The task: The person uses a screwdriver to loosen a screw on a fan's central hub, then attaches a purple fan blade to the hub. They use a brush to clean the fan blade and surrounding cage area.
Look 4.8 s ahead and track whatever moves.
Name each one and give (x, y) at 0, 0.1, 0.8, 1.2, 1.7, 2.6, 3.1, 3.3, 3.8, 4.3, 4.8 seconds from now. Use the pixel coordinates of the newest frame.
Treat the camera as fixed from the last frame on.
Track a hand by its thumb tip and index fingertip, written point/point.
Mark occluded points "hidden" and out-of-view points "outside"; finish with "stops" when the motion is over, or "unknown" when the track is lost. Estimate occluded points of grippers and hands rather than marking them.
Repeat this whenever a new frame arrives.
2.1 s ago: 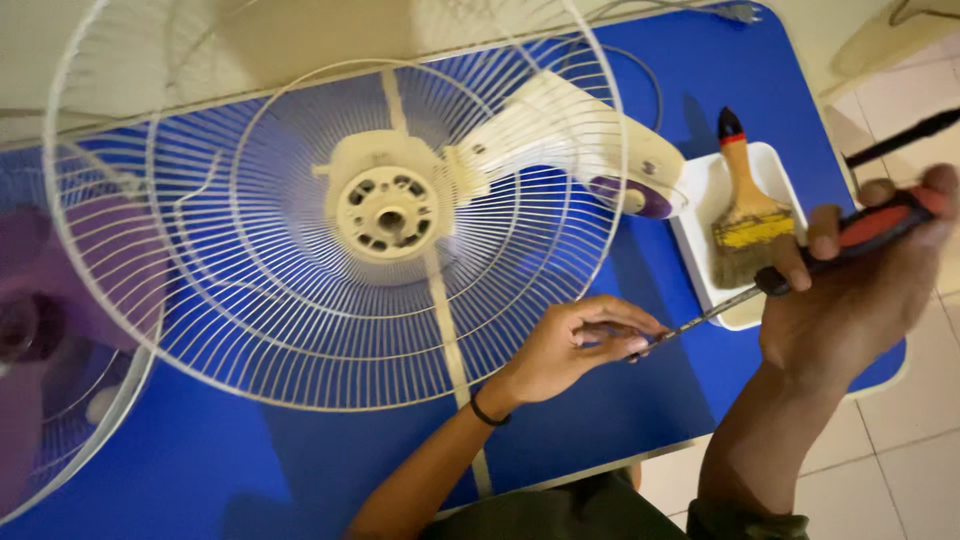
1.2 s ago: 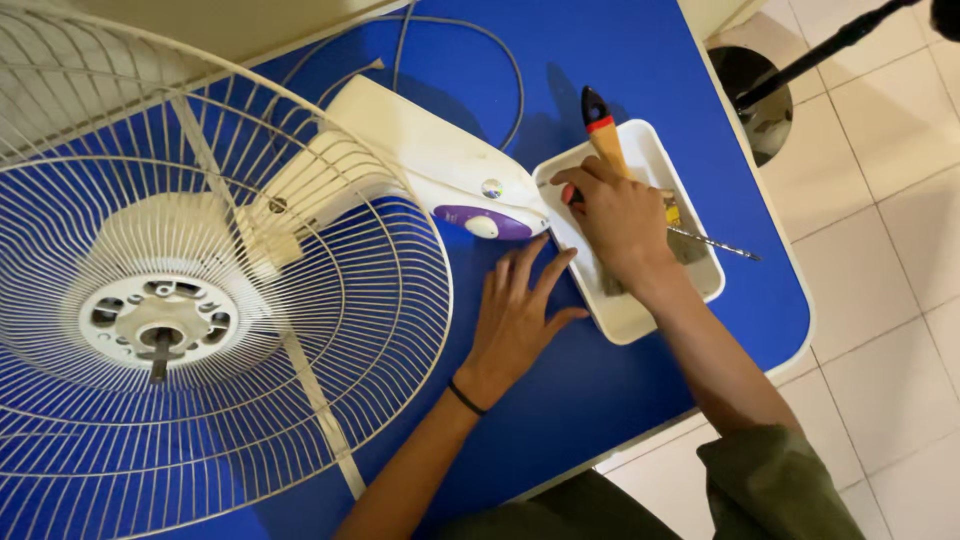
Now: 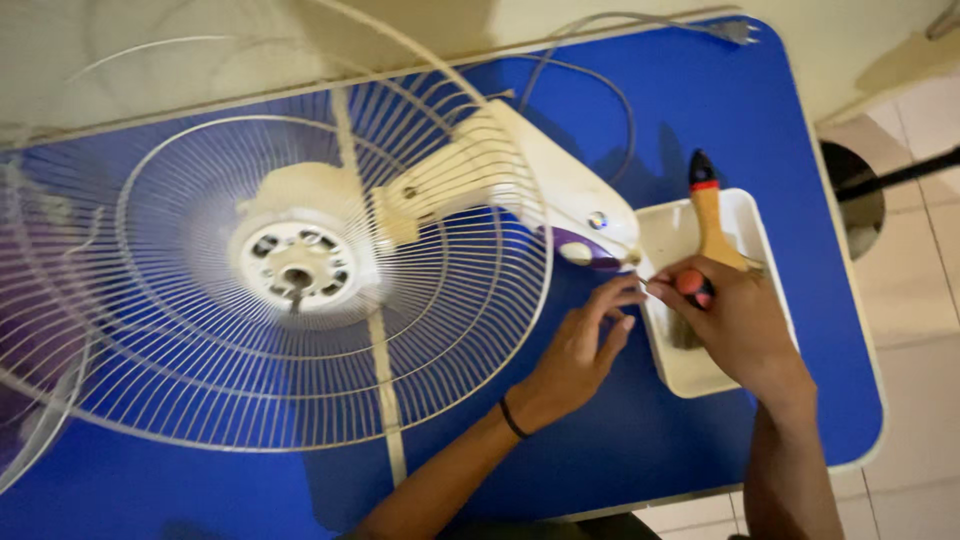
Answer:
red and black screwdriver: (693, 288) (680, 304) (545, 352) (416, 375) (324, 374) (303, 372) (308, 372) (307, 375) (320, 394) (303, 394) (295, 391)
small metal screw: (642, 280) (632, 298) (479, 359) (349, 390) (266, 387) (191, 313) (203, 299) (200, 298) (187, 303) (183, 307) hidden
left hand: (635, 324)/(632, 279) (621, 337)/(622, 298) (462, 393)/(448, 371) (337, 415)/(324, 392) (249, 405)/(241, 389) (198, 327)/(180, 319) (201, 320)/(188, 302) (203, 319)/(187, 302) (194, 315)/(173, 305) (192, 318)/(170, 305) (231, 340)/(195, 315)
right hand: (656, 291)/(666, 281) (639, 310)/(654, 300) (501, 367)/(509, 350) (371, 390)/(382, 379) (285, 389)/(294, 371) (261, 386)/(264, 370) (267, 387)/(269, 372) (266, 389)/(268, 373) (282, 390)/(287, 378) (286, 382)/(288, 368) (282, 378)/(293, 361)

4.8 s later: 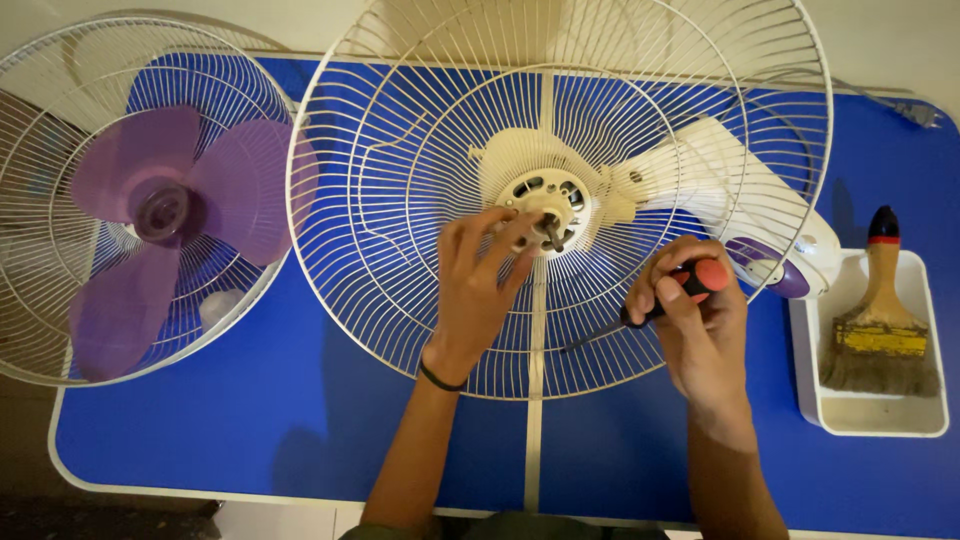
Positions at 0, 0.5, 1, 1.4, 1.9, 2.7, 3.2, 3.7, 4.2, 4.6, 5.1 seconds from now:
red and black screwdriver: (667, 294) (653, 299) (635, 337) (626, 385) (605, 351) (606, 341) (613, 335) (618, 332) (593, 314) (602, 315) (591, 322)
small metal screw: hidden hidden hidden (518, 306) (536, 247) (522, 216) (519, 218) (516, 217) stops
left hand: (535, 251)/(531, 219) (545, 243)/(548, 224) (555, 246)/(561, 223) (519, 290)/(509, 276) (548, 278)/(567, 262) (556, 276)/(573, 257) (558, 268)/(573, 256) (562, 267)/(575, 255) (547, 248)/(563, 241) (568, 310)/(581, 250) (564, 289)/(583, 271)
right hand: (663, 280)/(669, 269) (681, 293)/(670, 255) (629, 352)/(644, 309) (625, 446)/(678, 393) (595, 417)/(648, 403) (597, 402)/(643, 387) (619, 383)/(665, 375) (629, 379)/(670, 370) (605, 378)/(629, 349) (595, 368)/(649, 337) (589, 388)/(617, 376)

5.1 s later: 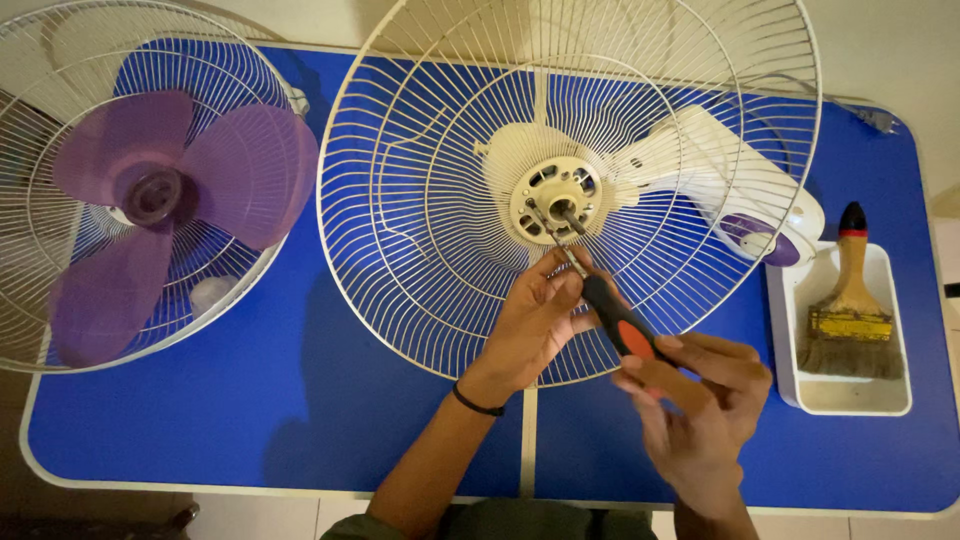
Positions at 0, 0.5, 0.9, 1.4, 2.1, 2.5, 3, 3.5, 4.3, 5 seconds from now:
left hand: (581, 276)/(597, 260) (585, 272)/(601, 267) (587, 288)/(604, 270) (582, 292)/(601, 265) (573, 276)/(592, 275) (577, 285)/(600, 252) (581, 283)/(603, 266) (582, 287)/(611, 257) (581, 288)/(610, 245) (565, 291)/(602, 255)
right hand: (606, 372)/(638, 356) (618, 383)/(628, 370) (601, 403)/(647, 355) (595, 393)/(665, 355) (617, 398)/(638, 379) (609, 386)/(661, 364) (618, 377)/(645, 366) (618, 386)/(683, 359) (624, 372)/(634, 363) (584, 383)/(653, 346)

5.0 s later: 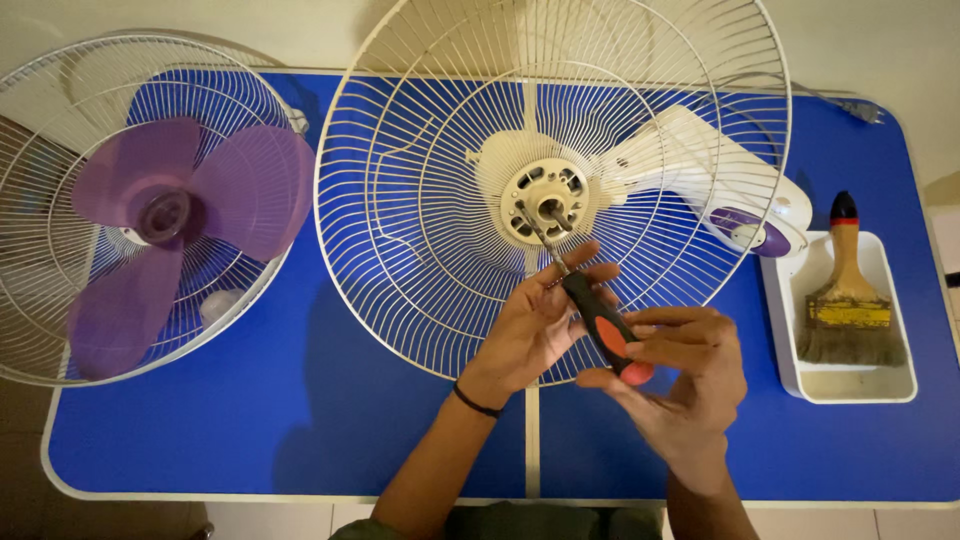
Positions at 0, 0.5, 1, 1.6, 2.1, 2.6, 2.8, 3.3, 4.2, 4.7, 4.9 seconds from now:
left hand: (554, 291)/(590, 256) (560, 280)/(588, 266) (557, 290)/(579, 271) (555, 290)/(579, 267) (562, 290)/(584, 277) (558, 294)/(586, 265) (558, 291)/(580, 276) (557, 301)/(587, 262) (560, 297)/(579, 267) (562, 293)/(583, 267) (563, 293)/(588, 261)
right hand: (575, 378)/(637, 339) (594, 373)/(619, 348) (599, 368)/(613, 338) (590, 381)/(608, 345) (598, 385)/(622, 358) (596, 385)/(609, 345) (596, 384)/(610, 359) (599, 370)/(621, 339) (592, 380)/(604, 359) (602, 374)/(616, 349) (594, 369)/(613, 351)

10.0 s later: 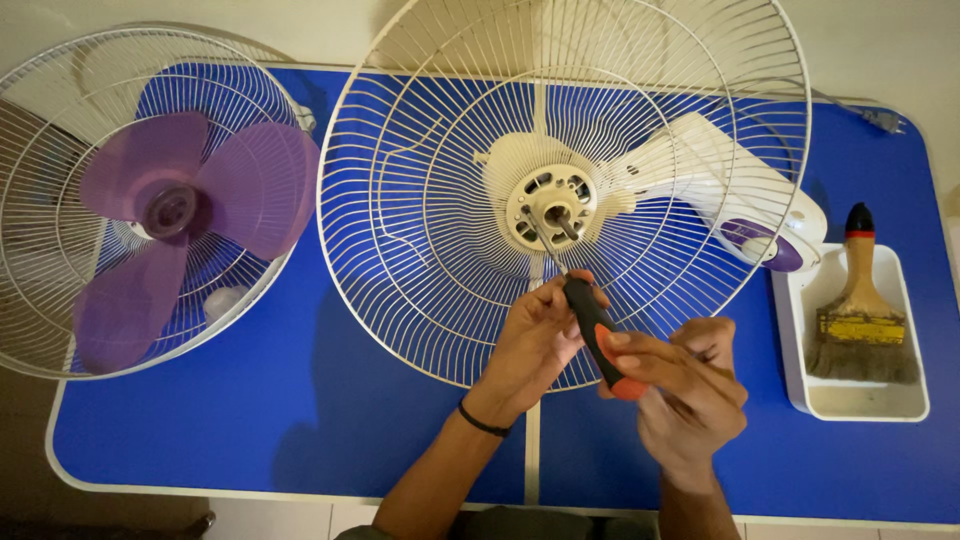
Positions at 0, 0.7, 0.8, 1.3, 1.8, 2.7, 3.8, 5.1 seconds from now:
red and black screwdriver: (585, 305) (586, 304) (584, 304) (587, 302) (580, 306) (624, 328) (875, 332) (867, 263)
left hand: (559, 292)/(591, 282) (562, 289)/(593, 283) (561, 288)/(593, 282) (559, 285)/(596, 267) (564, 307)/(582, 278) (593, 310)/(620, 301) (809, 413)/(805, 382) (844, 351)/(855, 322)
right hand: (609, 364)/(622, 358) (605, 367)/(626, 355) (604, 372)/(625, 355) (594, 373)/(628, 350) (590, 381)/(611, 355) (646, 407)/(692, 349) (886, 343)/(898, 299) (859, 278)/(879, 277)

